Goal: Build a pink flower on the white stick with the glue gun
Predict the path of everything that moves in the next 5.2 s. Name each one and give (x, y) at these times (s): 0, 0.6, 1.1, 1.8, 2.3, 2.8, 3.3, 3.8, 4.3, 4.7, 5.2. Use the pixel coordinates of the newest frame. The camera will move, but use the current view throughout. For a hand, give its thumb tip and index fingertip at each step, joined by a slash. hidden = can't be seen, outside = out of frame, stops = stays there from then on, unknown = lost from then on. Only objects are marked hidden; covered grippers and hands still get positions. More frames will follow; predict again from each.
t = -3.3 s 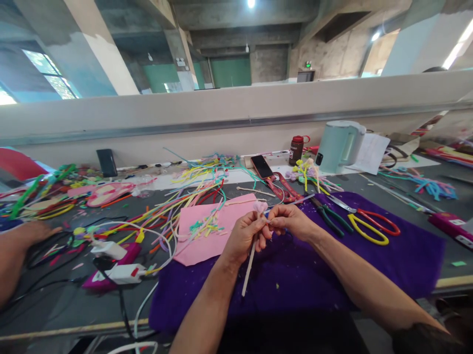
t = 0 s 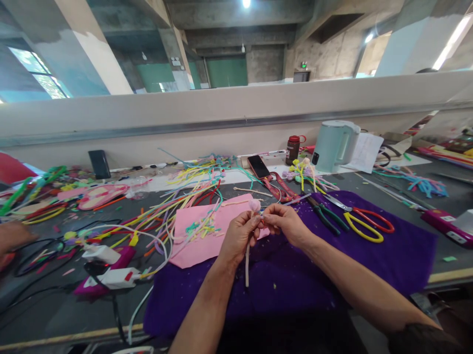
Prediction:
white stick with pink flower: (248, 240) (250, 232) (252, 233) (244, 233) (243, 232) (239, 235) (238, 239) (248, 235) (258, 222) stops
blue glue gun: hidden (268, 214) (268, 214) (268, 214) (268, 214) (280, 181) (291, 183) (290, 184) (286, 187) (280, 191) (279, 194)
small pink pipe cleaner piece: hidden hidden hidden hidden hidden hidden (250, 233) (266, 239) hidden hidden hidden
left hand: (260, 217)/(261, 224) (257, 213)/(258, 213) (261, 216)/(263, 213) (250, 213)/(252, 217) (251, 214)/(250, 221) (246, 218)/(247, 222) (246, 228)/(248, 236) (262, 232)/(262, 238) (266, 224)/(269, 229) stops
right hand: (265, 217)/(267, 220) (254, 231)/(254, 229) (254, 235)/(252, 234) (269, 213)/(272, 214) (267, 226)/(277, 225) (286, 194)/(286, 193) (285, 203)/(286, 204) (282, 205)/(281, 201) (283, 205)/(281, 200) (278, 210)/(279, 208) (275, 212)/(275, 206)

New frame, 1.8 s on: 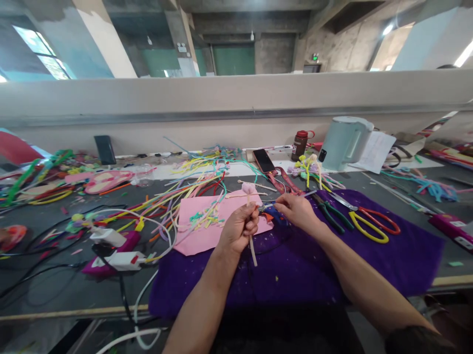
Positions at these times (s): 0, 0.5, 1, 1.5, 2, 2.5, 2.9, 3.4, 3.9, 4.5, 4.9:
white stick with pink flower: (249, 224) (248, 224) (245, 226) (244, 229) (254, 227) (263, 215) (267, 215) (266, 216) (258, 227) (250, 238) (255, 239)
blue glue gun: (271, 209) (273, 208) (289, 174) (303, 176) (301, 177) (296, 181) (291, 184) (288, 187) (295, 183) (304, 190) (303, 188)
small pink pipe cleaner piece: hidden hidden hidden (257, 225) (272, 232) hidden hidden hidden (275, 231) (259, 227) (260, 232)
left hand: (256, 205)/(257, 210) (257, 206)/(256, 213) (252, 209)/(252, 214) (253, 219)/(253, 228) (268, 224)/(267, 231) (272, 217)/(274, 222) (271, 219)/(274, 223) (269, 218)/(271, 220) (272, 223)/(268, 231) (262, 224)/(259, 231) (264, 227)/(262, 236)
right hand: (274, 207)/(276, 208) (270, 219)/(280, 219) (294, 188)/(292, 187) (292, 197)/(294, 198) (289, 199)/(287, 195) (290, 199)/(288, 194) (285, 203)/(285, 202) (282, 206)/(281, 200) (290, 200)/(286, 195) (292, 212)/(286, 206) (295, 205)/(289, 205)

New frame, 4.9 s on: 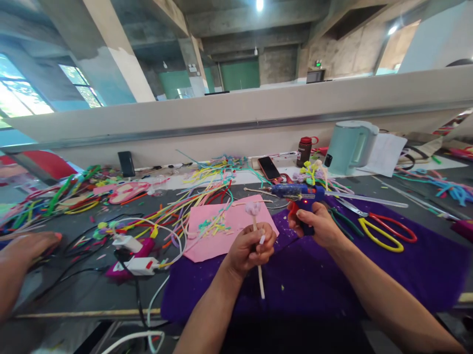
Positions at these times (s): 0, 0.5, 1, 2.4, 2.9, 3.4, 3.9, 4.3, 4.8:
white stick with pink flower: (257, 246) (253, 230) (251, 232) (254, 238) (254, 243) stops
blue glue gun: (300, 196) (290, 191) (290, 194) (305, 193) (304, 206) (301, 212) (298, 214) stops
left hand: (266, 233)/(264, 243) (269, 221)/(264, 229) (261, 217)/(263, 223) (263, 217)/(266, 223) stops
right hand: (296, 212)/(291, 212) (285, 203)/(284, 202) (287, 207)/(285, 209) (304, 210)/(298, 210) (306, 220)/(301, 219) (303, 226)/(299, 222) (299, 227)/(294, 221) stops

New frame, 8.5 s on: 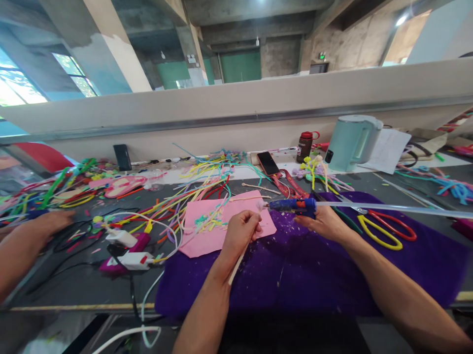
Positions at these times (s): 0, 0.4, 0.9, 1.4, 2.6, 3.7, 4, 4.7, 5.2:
white stick with pink flower: (248, 240) (245, 240) (242, 231) (242, 230) (240, 231) (247, 236) stops
blue glue gun: (296, 206) (299, 204) (281, 216) (270, 227) (258, 230) stops
left hand: (260, 215)/(261, 222) (257, 214)/(258, 220) (249, 208)/(252, 209) (249, 207)/(251, 209) (248, 209)/(252, 211) (256, 213)/(259, 215) stops
right hand: (295, 219)/(291, 211) (299, 216)/(297, 215) (292, 223)/(286, 211) (288, 233)/(282, 220) (260, 223)/(260, 222) (271, 218)/(265, 210) (271, 219)/(264, 212) (270, 217)/(264, 209) (269, 220)/(268, 215)

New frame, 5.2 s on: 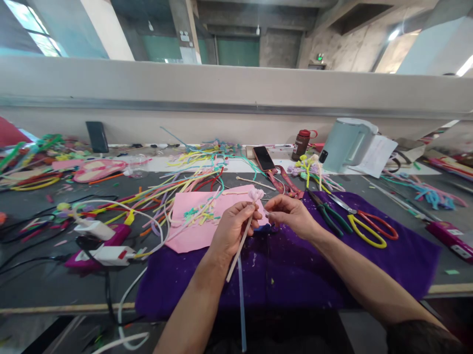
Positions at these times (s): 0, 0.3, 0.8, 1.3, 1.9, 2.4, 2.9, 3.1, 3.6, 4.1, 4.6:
white stick with pink flower: (245, 232) (249, 232) (248, 231) (250, 235) (252, 256) (242, 250) (243, 253) stops
left hand: (256, 207)/(258, 209) (258, 207)/(260, 209) (256, 207)/(259, 207) (259, 212)/(262, 214) (270, 223)/(271, 232) (271, 229)/(270, 240) (274, 231)/(272, 242) (273, 232)/(272, 242) (273, 231)/(272, 242) stops
right hand: (269, 217)/(267, 211) (267, 221)/(265, 215) (268, 220)/(260, 211) (276, 211)/(274, 211) (291, 209)/(289, 206) (287, 219)/(286, 218) (284, 227)/(282, 225) (282, 227)/(281, 225) (284, 225)/(279, 227) (286, 223)/(279, 225) (287, 221)/(278, 219)

